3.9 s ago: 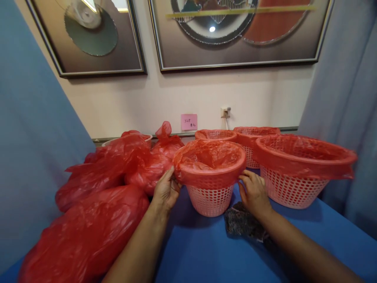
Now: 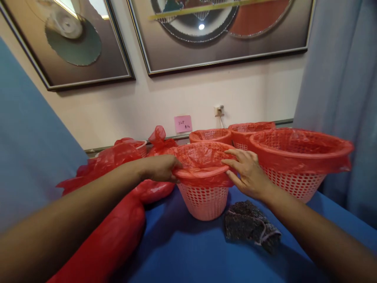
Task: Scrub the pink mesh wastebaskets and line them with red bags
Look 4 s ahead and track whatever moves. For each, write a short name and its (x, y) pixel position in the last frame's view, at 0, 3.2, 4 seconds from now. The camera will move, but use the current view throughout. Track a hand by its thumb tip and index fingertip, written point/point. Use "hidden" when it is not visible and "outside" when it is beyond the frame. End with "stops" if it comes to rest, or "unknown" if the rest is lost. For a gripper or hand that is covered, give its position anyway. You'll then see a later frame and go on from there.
pink mesh wastebasket with red liner: (204, 184) (235, 156) (251, 161)
red plastic liner bag: (203, 160) (234, 135) (251, 141)
pink mesh wastebasket with red liner: (296, 164) (360, 179) (364, 178)
right hand: (228, 172)/(222, 163) outside outside

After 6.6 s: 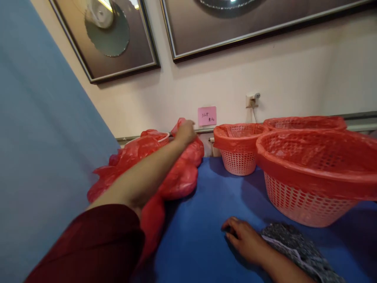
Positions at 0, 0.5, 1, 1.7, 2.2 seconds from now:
pale pink mesh wastebasket: (156, 141) hidden hidden (138, 113) (162, 89)
filled red plastic bag: (147, 138) (147, 138) (145, 127) (141, 106) (119, 34)

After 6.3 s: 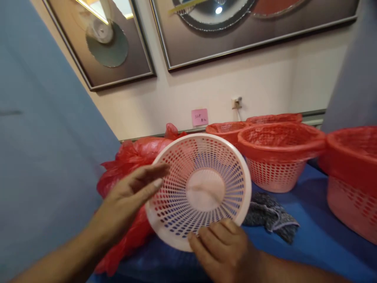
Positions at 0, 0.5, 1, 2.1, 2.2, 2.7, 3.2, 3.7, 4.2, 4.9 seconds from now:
pale pink mesh wastebasket: (199, 191) (203, 188) (207, 184) (218, 180) (219, 180) (214, 178) (211, 177) (206, 177) stops
gray cleaning cloth: (270, 215) (270, 215) (270, 215) (264, 214) (264, 214) (268, 210) (296, 158) (275, 183) (268, 221) (277, 212)
left hand: (164, 181)/(163, 168) (225, 162)/(225, 178) (209, 184)/(206, 176) unknown

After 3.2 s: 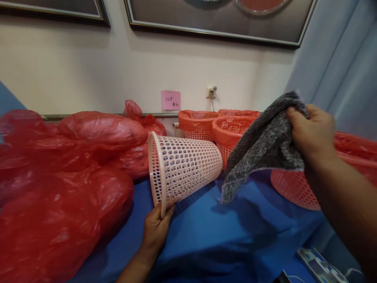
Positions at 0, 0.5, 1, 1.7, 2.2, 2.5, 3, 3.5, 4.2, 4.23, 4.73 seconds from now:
pale pink mesh wastebasket: (183, 167) (176, 167) (177, 168) (178, 168) (179, 169) (180, 169) (181, 169) (188, 169) (188, 168) (188, 168) (186, 161)
gray cleaning cloth: (265, 143) (247, 166) (233, 203) (240, 194) (232, 193) (240, 195) (217, 197) (216, 196) (233, 177) (233, 176) (187, 169)
left hand: (175, 206)/(175, 199) (172, 207)/(173, 200) (174, 207)/(174, 199) (176, 207)/(177, 199) (177, 210)/(179, 200) (178, 210)/(181, 200) (178, 211)/(181, 203) (203, 205)/(192, 180) (182, 206)/(186, 197) (180, 206)/(185, 198) (183, 195)/(184, 190)
right hand: (287, 110)/(285, 117) (242, 132)/(243, 133) (245, 188)/(245, 178) (250, 187)/(249, 185) (246, 206)/(239, 199) (246, 194)/(245, 192) (216, 199)/(217, 192) (229, 203)/(217, 187) (238, 185)/(237, 172) (237, 183)/(237, 169) (187, 189)/(184, 174)

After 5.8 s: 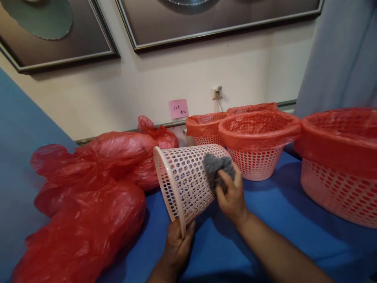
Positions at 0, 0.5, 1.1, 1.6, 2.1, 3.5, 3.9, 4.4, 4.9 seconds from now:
gray cleaning cloth: (217, 171) (237, 173) (227, 172) (215, 186) (213, 186) (196, 196) (201, 191) (225, 172) (204, 191)
left hand: (194, 224)/(198, 213) (195, 225)/(200, 213) (193, 226)/(200, 212) (197, 229)/(201, 213) (196, 231)/(202, 217) (192, 228)/(197, 217) (198, 225)/(202, 212) (195, 222)/(198, 210) (196, 227)/(201, 214)
right hand: (220, 186)/(216, 172) (237, 173)/(240, 164) (227, 184)/(227, 171) (221, 198)/(218, 188) (221, 201)/(218, 189) (208, 209)/(199, 200) (210, 206)/(204, 190) (226, 180)/(225, 169) (213, 204)/(208, 190)

